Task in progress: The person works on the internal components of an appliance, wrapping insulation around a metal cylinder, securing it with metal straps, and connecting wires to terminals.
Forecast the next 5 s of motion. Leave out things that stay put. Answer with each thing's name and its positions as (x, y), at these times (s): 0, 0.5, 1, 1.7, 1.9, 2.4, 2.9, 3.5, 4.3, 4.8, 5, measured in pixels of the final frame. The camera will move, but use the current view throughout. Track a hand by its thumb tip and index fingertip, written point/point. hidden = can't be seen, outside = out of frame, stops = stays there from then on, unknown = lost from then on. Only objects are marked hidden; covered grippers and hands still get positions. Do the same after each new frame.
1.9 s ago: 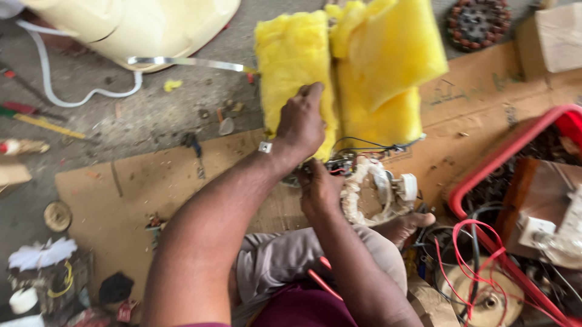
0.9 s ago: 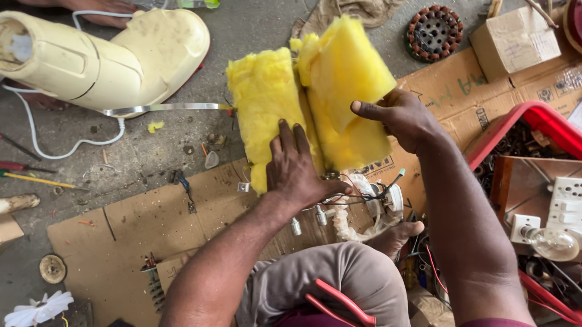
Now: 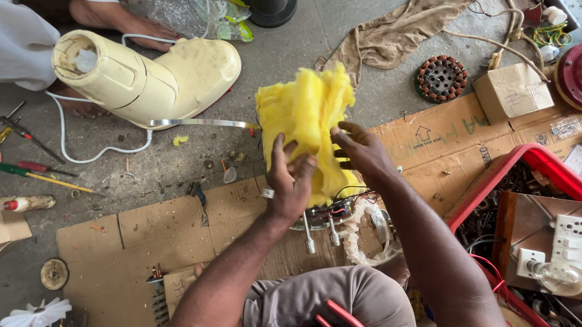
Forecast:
yellow insulation sheet: (309, 132) (309, 135) (303, 139) (294, 139) (298, 139) (296, 138) (295, 139) (294, 144) (295, 150) (293, 152) (292, 154)
metal strap with end tab: (267, 193) (267, 193) (267, 193) (267, 193) (267, 193) (267, 193) (267, 193) (267, 193) (279, 189) (278, 194) (276, 192)
left hand: (313, 164)/(282, 137) (311, 164)/(289, 114) (309, 161)/(284, 115) (310, 161)/(297, 125) (316, 177)/(287, 132) (317, 181)/(308, 134) (317, 182)/(309, 133) (318, 192)/(311, 145) (261, 230)/(257, 217) (253, 191)/(249, 173) (262, 201)/(259, 194)
right hand: (336, 132)/(339, 126) (314, 135)/(339, 118) (314, 134)/(313, 124) (304, 141)/(306, 110) (316, 136)/(312, 114) (336, 159)/(338, 118) (295, 119)/(294, 92) (329, 179)/(310, 127) (321, 195)/(311, 134) (320, 199)/(308, 140) (320, 198)/(308, 139)

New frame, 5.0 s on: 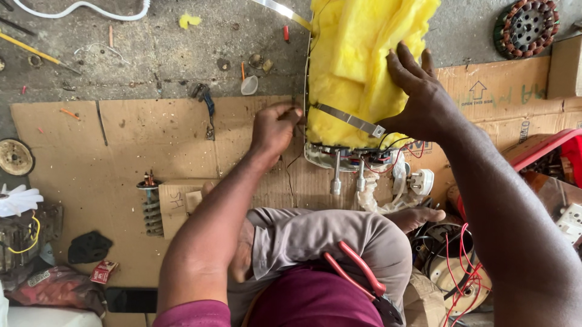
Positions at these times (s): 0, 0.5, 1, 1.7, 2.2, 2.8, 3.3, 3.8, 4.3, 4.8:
yellow insulation sheet: (366, 68) (366, 67) (366, 62) (388, 42) (370, 61) stops
metal strap with end tab: (348, 119) (349, 120) (344, 121) (383, 86) (366, 106) stops
thin black tie wire: (295, 102) (235, 88) hidden hidden (294, 113) (300, 157) (276, 111) (277, 110) (290, 107) (272, 113)
left hand: (302, 118)/(298, 107) (245, 106)/(250, 100) (302, 117)/(281, 78) (397, 95)/(408, 75) (320, 149)/(296, 135) (288, 134)/(293, 138) (283, 127)/(287, 127) (225, 46)/(236, 46) (300, 116)/(300, 99) (260, 97)/(262, 87)
right hand: (380, 132)/(391, 53) (380, 131)/(391, 53) (371, 138)/(392, 50) (443, 90)/(496, 34) (444, 86)/(434, 82) (424, 89)/(416, 84) (428, 91)/(420, 84) (452, 113)/(447, 106) (458, 101)/(454, 94) (489, 89)/(487, 87)

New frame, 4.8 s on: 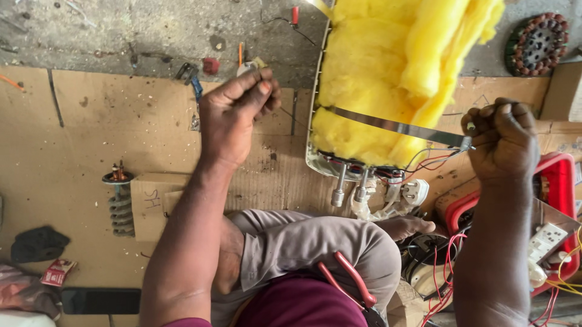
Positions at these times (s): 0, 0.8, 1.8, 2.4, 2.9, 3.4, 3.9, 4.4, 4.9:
thin black tie wire: (286, 113) (389, 151) (331, 86) (353, 62) (380, 46) (477, 133) (475, 131) (465, 132) (455, 130)
left hand: (266, 87)/(269, 74) (361, 139)/(371, 140) (295, 19)/(298, 11) (352, 32)/(352, 28) outside (433, 120)/(438, 113) (426, 135)/(438, 126) (431, 120)/(436, 110) (414, 103)/(421, 99)
right hand: (504, 105)/(503, 104) (460, 129)/(454, 120) (467, 109)/(462, 103) (443, 113)/(438, 107) (447, 101)/(442, 96) (460, 111)/(452, 102) (448, 115)/(448, 100) (440, 122)/(438, 112) (446, 114)/(432, 111)

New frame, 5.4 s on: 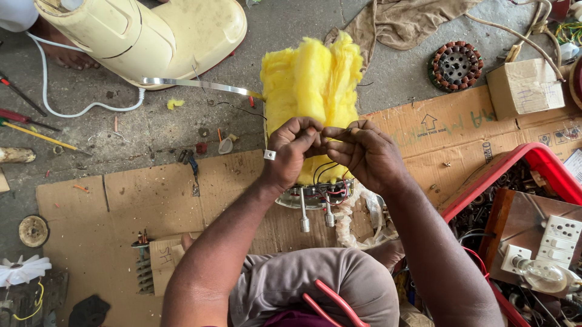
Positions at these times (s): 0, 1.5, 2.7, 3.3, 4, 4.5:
thin black tie wire: (321, 134) (326, 149) (321, 158) (324, 144) (334, 145) (321, 149)
left hand: (312, 131)/(320, 130) (283, 156)/(293, 162) (348, 171)/(353, 171) (355, 118)/(358, 109) (295, 153)/(303, 160) (284, 154)/(287, 162)
right hand: (358, 129)/(351, 127) (359, 121)/(356, 124) (285, 124)/(285, 128) (286, 160)/(284, 158) (354, 151)/(362, 125) (351, 145)/(354, 145)

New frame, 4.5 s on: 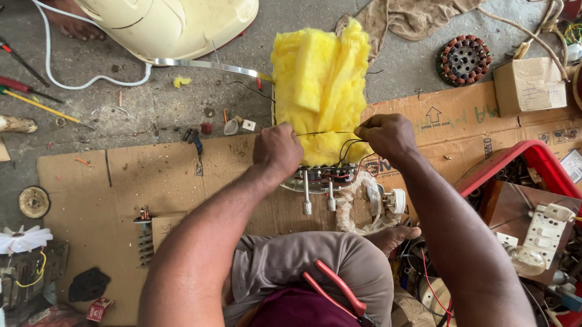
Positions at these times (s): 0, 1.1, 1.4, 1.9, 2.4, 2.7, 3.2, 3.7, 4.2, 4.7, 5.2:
water heater tank assembly: (318, 111) (318, 111) (318, 111) (318, 111) (318, 111) (318, 111) (318, 111) (318, 111) (315, 111) (316, 118) (297, 110)
yellow insulation sheet: (321, 94) (321, 94) (321, 94) (321, 94) (321, 94) (321, 94) (321, 94) (321, 94) (318, 98) (320, 109) (298, 101)
metal strap with end tab: (250, 126) (250, 126) (250, 126) (250, 126) (250, 126) (250, 126) (250, 126) (250, 126) (300, 129) (337, 138) (274, 153)
thin black tie wire: (327, 133) (324, 145) (346, 128) (331, 134) (326, 136) (323, 135) (334, 134) (301, 139) (302, 137) (303, 139) (301, 133)
left hand: (290, 135)/(293, 143) (369, 144)/(370, 137) (351, 141)/(345, 124) (290, 144)/(296, 131) (287, 135)/(288, 142) (282, 136)/(285, 137) (303, 149)/(294, 154) (259, 181)/(259, 180) (279, 187)/(278, 181) (294, 186)/(286, 174) (302, 183)/(296, 170)
right hand: (358, 129)/(361, 129) (302, 133)/(299, 133) (333, 112)/(336, 93) (366, 138)/(366, 132) (361, 139)/(365, 137) (354, 137)/(361, 139) (374, 125)/(380, 130) (402, 142)/(405, 125) (293, 129)/(295, 117) (359, 143)/(364, 132) (367, 173)/(366, 168)

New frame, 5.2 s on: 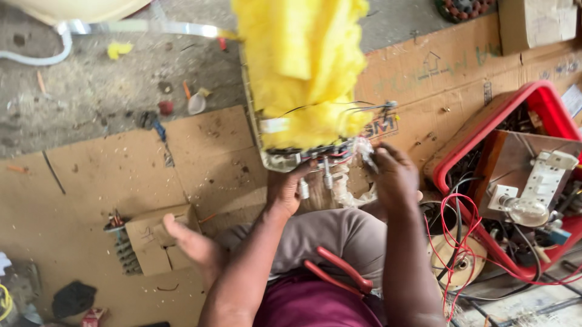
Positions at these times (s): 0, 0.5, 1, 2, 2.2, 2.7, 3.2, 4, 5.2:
water heater tank assembly: (300, 77) (306, 76) (293, 80) (325, 79) (346, 80) (346, 72) (319, 91) (299, 120) (376, 95)
yellow insulation sheet: (302, 65) (311, 62) (295, 68) (337, 75) (359, 72) (367, 79) (346, 89) (301, 108) (391, 84)
metal strap with end tab: (271, 125) (236, 110) (203, 91) (358, 90) (446, 97) (434, 117) (430, 125) (370, 96) (406, 74)
thin black tie wire: (309, 107) (294, 112) (282, 109) (309, 81) (370, 83) hidden hidden (323, 143) (348, 86)
plastic-wrapped power cord with white plug: (359, 177) (371, 175) (371, 174) (359, 182) (345, 196) (364, 205) (373, 210) (361, 196) (361, 196)
left hand: (313, 166)/(303, 148) (277, 170)/(272, 149) (262, 169)/(258, 145) (284, 160)/(274, 106) (303, 147)/(269, 79) (351, 184)/(302, 106) (340, 208)/(289, 131) (328, 228)/(293, 161) (317, 181)/(314, 128)
right hand: (386, 147)/(382, 140) (335, 150)/(332, 147) (329, 148)/(324, 129) (313, 148)/(299, 137) (326, 140)/(303, 127) (275, 178)/(257, 135) (277, 140)/(249, 102) (268, 145)/(241, 113) (363, 160)/(345, 156)

